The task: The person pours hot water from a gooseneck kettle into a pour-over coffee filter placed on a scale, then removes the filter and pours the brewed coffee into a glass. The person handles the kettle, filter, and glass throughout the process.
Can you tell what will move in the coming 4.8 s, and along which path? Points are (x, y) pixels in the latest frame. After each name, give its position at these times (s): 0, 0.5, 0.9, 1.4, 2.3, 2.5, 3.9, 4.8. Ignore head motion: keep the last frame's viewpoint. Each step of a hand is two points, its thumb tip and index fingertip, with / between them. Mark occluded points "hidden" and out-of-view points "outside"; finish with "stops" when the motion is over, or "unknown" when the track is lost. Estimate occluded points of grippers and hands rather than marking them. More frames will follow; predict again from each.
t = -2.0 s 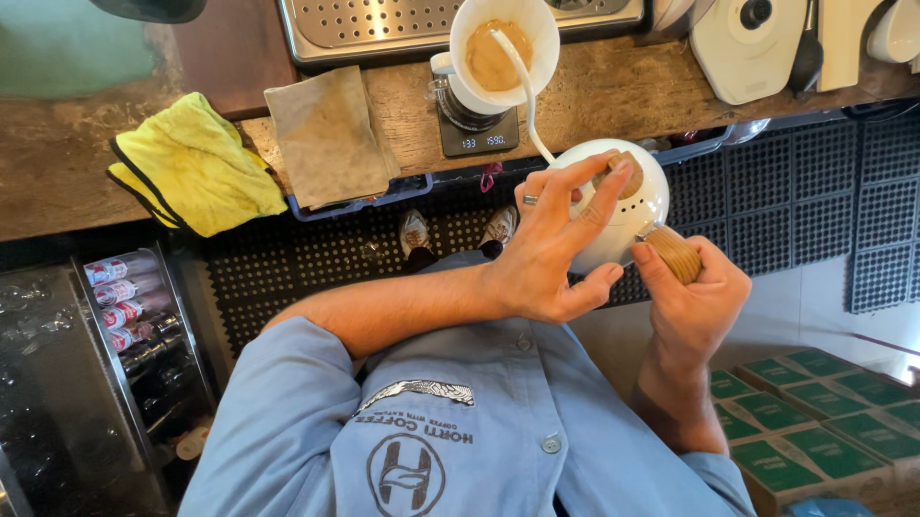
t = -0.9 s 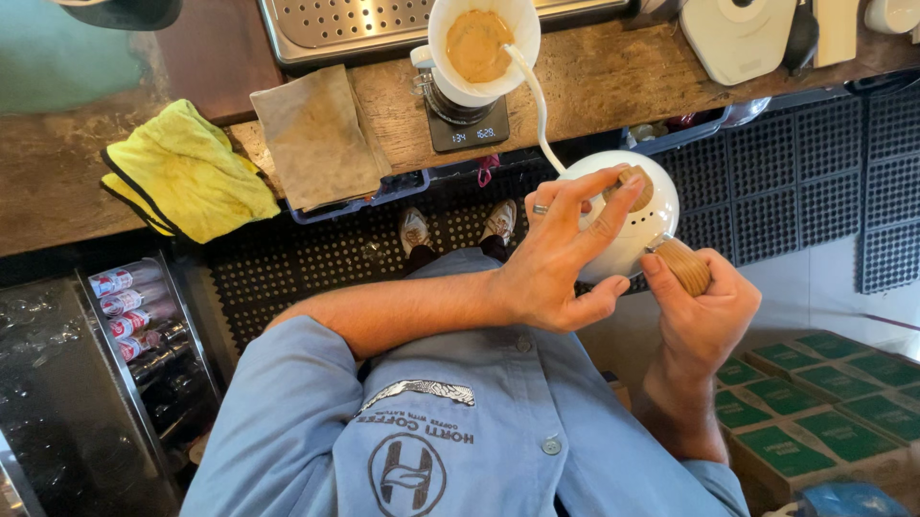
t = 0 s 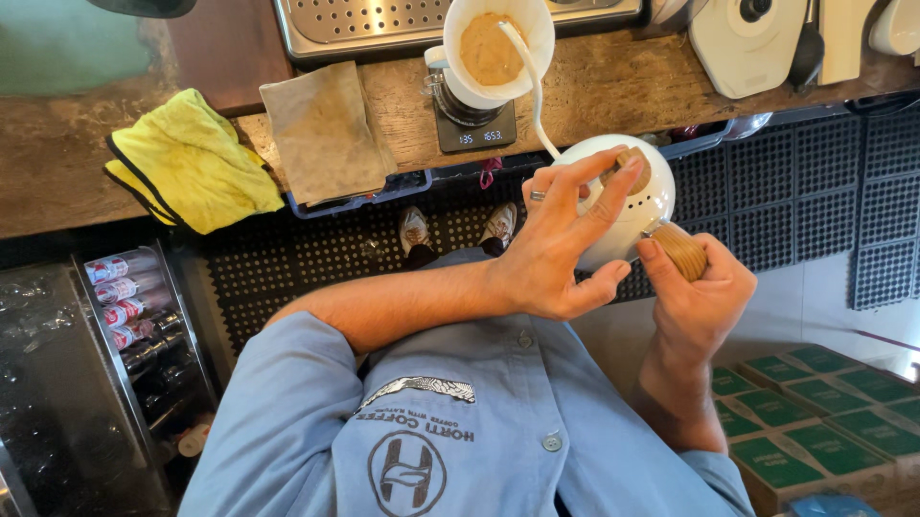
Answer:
white gooseneck kettle with wooden handle: (614, 198) (635, 207) (630, 215) (615, 207) stops
left hand: (618, 274)/(632, 166) (634, 280)/(652, 176) (627, 292)/(649, 186) (618, 281)/(634, 175) stops
right hand: (645, 238)/(663, 256) (662, 246)/(677, 264) (658, 255)/(672, 271) (646, 245)/(659, 258) stops

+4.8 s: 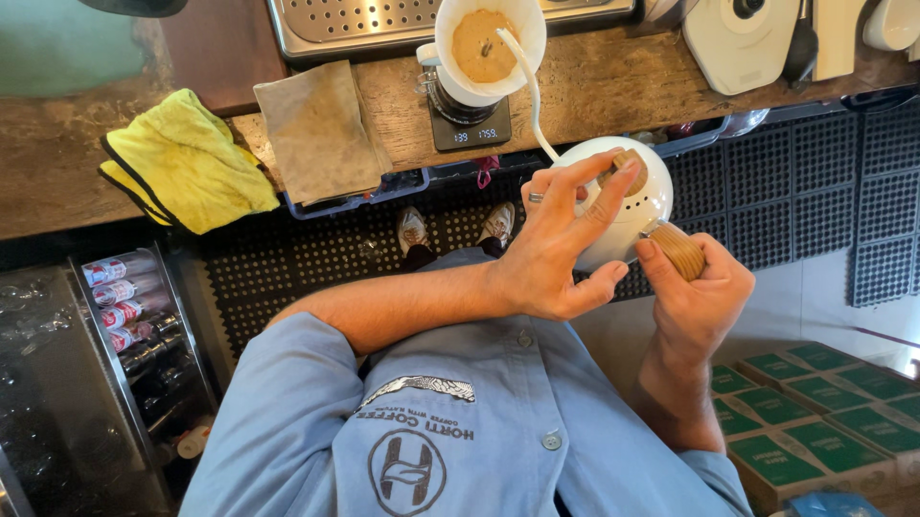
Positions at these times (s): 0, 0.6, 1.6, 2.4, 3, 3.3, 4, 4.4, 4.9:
white gooseneck kettle with wooden handle: (611, 201) (610, 202) (607, 199) (674, 188) (883, 81) outside outside outside outside
left hand: (615, 275)/(627, 168) (615, 274)/(626, 168) (615, 273)/(627, 168) (587, 285)/(594, 278) (560, 200)/(553, 201) (472, 219)/(465, 220) (497, 190)/(496, 190) (497, 206)/(492, 209) (480, 205)/(474, 214)
right hand: (643, 239)/(658, 252) (644, 238)/(660, 251) (645, 238)/(659, 253) (723, 241)/(707, 272) (849, 139)/(834, 162) (876, 48)/(874, 65) outside (870, 5)/outside (857, 10)/outside

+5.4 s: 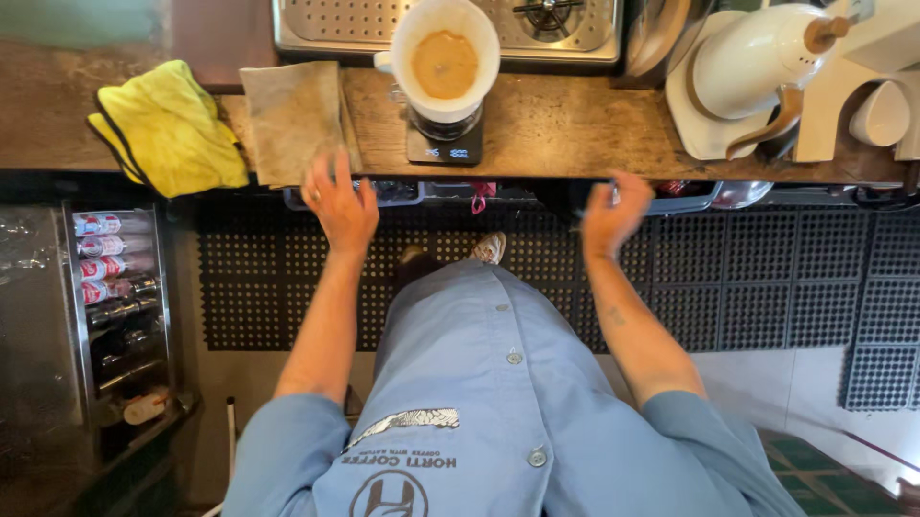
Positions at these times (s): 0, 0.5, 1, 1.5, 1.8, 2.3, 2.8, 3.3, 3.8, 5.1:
tall clear glass carafe: hidden hidden hidden hidden hidden hidden hidden (238, 409) (166, 392) (144, 392)
left hand: (363, 181)/(343, 154) (358, 183)/(330, 149) (316, 474)/(322, 470) (278, 499)/(274, 498) (123, 475)/(98, 490) (79, 465)/(65, 473) (82, 465)/(74, 478) (217, 460)/(218, 437) outside outside
right hand: (605, 186)/(616, 173) (512, 187)/(526, 150) (426, 376)/(437, 371) (187, 342)/(180, 340) (149, 309)/(141, 310) (146, 277)/(144, 281) (145, 273)/(141, 275) (200, 452)/(158, 420) (145, 467)/(109, 437) (115, 467)/(81, 439)

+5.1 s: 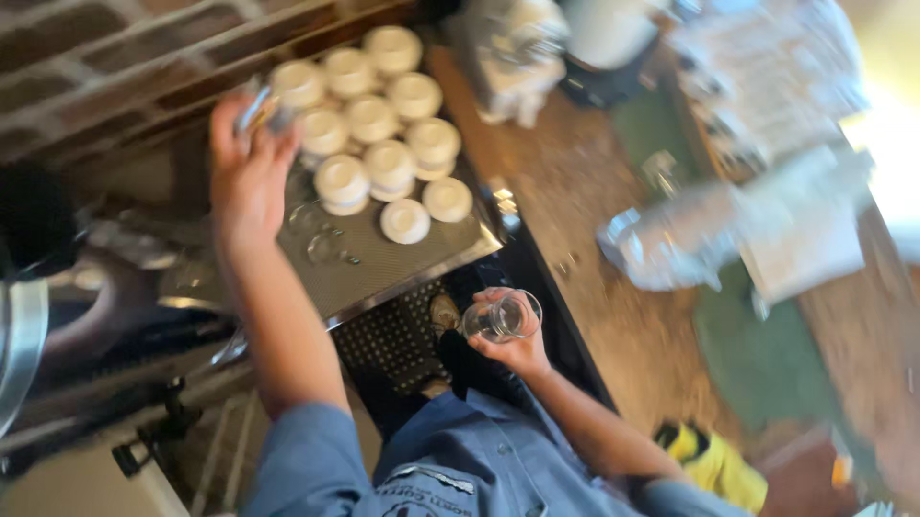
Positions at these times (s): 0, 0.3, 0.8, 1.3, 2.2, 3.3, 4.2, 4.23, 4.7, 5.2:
tall clear glass carafe: (502, 317) (549, 366) outside outside outside outside stops
small glass cup with amber handle: (264, 111) (444, 236) (612, 469) outside outside outside stops
left hand: (273, 143)/(244, 106) (407, 239)/(419, 215) (599, 451)/(605, 448) outside outside outside outside outside outside outside
right hand: (473, 344)/(491, 303) (511, 381)/(545, 351) outside outside outside outside outside outside outside outside

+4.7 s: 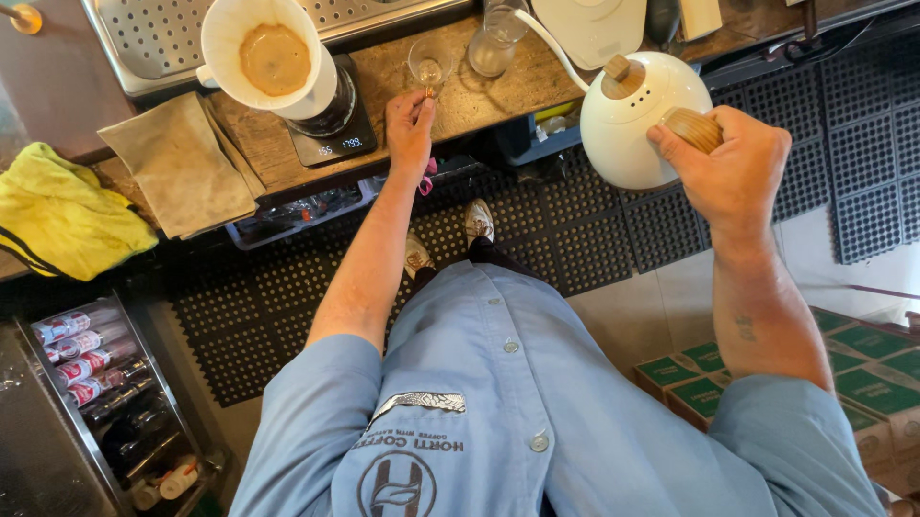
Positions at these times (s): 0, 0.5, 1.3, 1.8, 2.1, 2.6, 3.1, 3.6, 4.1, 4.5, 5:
white gooseneck kettle with wooden handle: (645, 121) (652, 124) (578, 150) (572, 165) (568, 158) (576, 152) (566, 160) (529, 173) (635, 120) (662, 78) (554, 147)
small glass cup with amber handle: (428, 65) (429, 64) (432, 70) (444, 75) (447, 73) (449, 72) (449, 74) (448, 73) (445, 79) (435, 93) (415, 79)
left hand: (430, 104)/(430, 96) (432, 103)/(432, 99) (434, 107)/(433, 105) (440, 109)/(438, 104) (441, 109)/(442, 107) (443, 107)/(443, 106) (443, 108)/(443, 105) (441, 110)/(439, 105) (442, 119)/(437, 111) (425, 135)/(421, 127) (462, 253)/(471, 237)
right hand: (656, 134)/(692, 144) (668, 139)/(701, 153) (623, 158)/(630, 179) (607, 176)/(631, 199) (577, 167)/(607, 181) (580, 162)/(616, 174) (593, 164)/(617, 185) (579, 184)/(587, 211) (693, 159)/(698, 176) (721, 114)/(725, 149) (629, 206)/(640, 213)

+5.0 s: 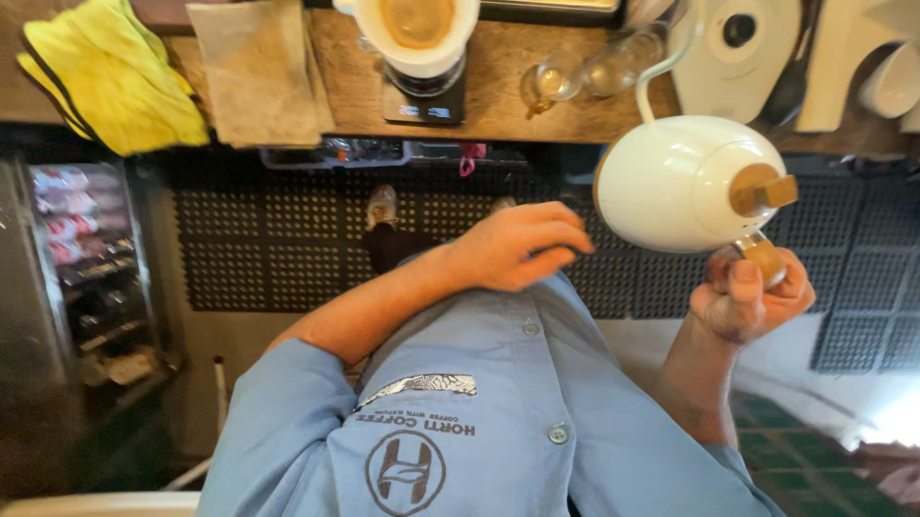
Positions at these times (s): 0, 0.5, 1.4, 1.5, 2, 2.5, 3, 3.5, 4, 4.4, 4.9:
white gooseneck kettle with wooden handle: (686, 184) (490, 187) (488, 195) (487, 196) (493, 193) (493, 204) (485, 186) (506, 186) (506, 209) (492, 195) (492, 169)
left hand: (566, 260)/(584, 249) (456, 264)/(478, 180) (448, 253)/(457, 154) (448, 254)/(458, 152) (457, 258)/(473, 152) (454, 268)/(467, 163) (448, 252)/(453, 142) (470, 253)/(481, 141) (464, 273)/(481, 168) (452, 261)/(461, 151) (462, 235)/(466, 120)
right hand: (750, 270)/(746, 277) (528, 263)/(538, 276) (512, 252)/(527, 271) (513, 252)/(525, 270) (521, 254)/(531, 276) (520, 265)/(533, 285) (514, 246)/(530, 268) (533, 246)/(547, 271) (532, 267)/(546, 288) (525, 256)/(536, 277) (523, 229)/(537, 249)

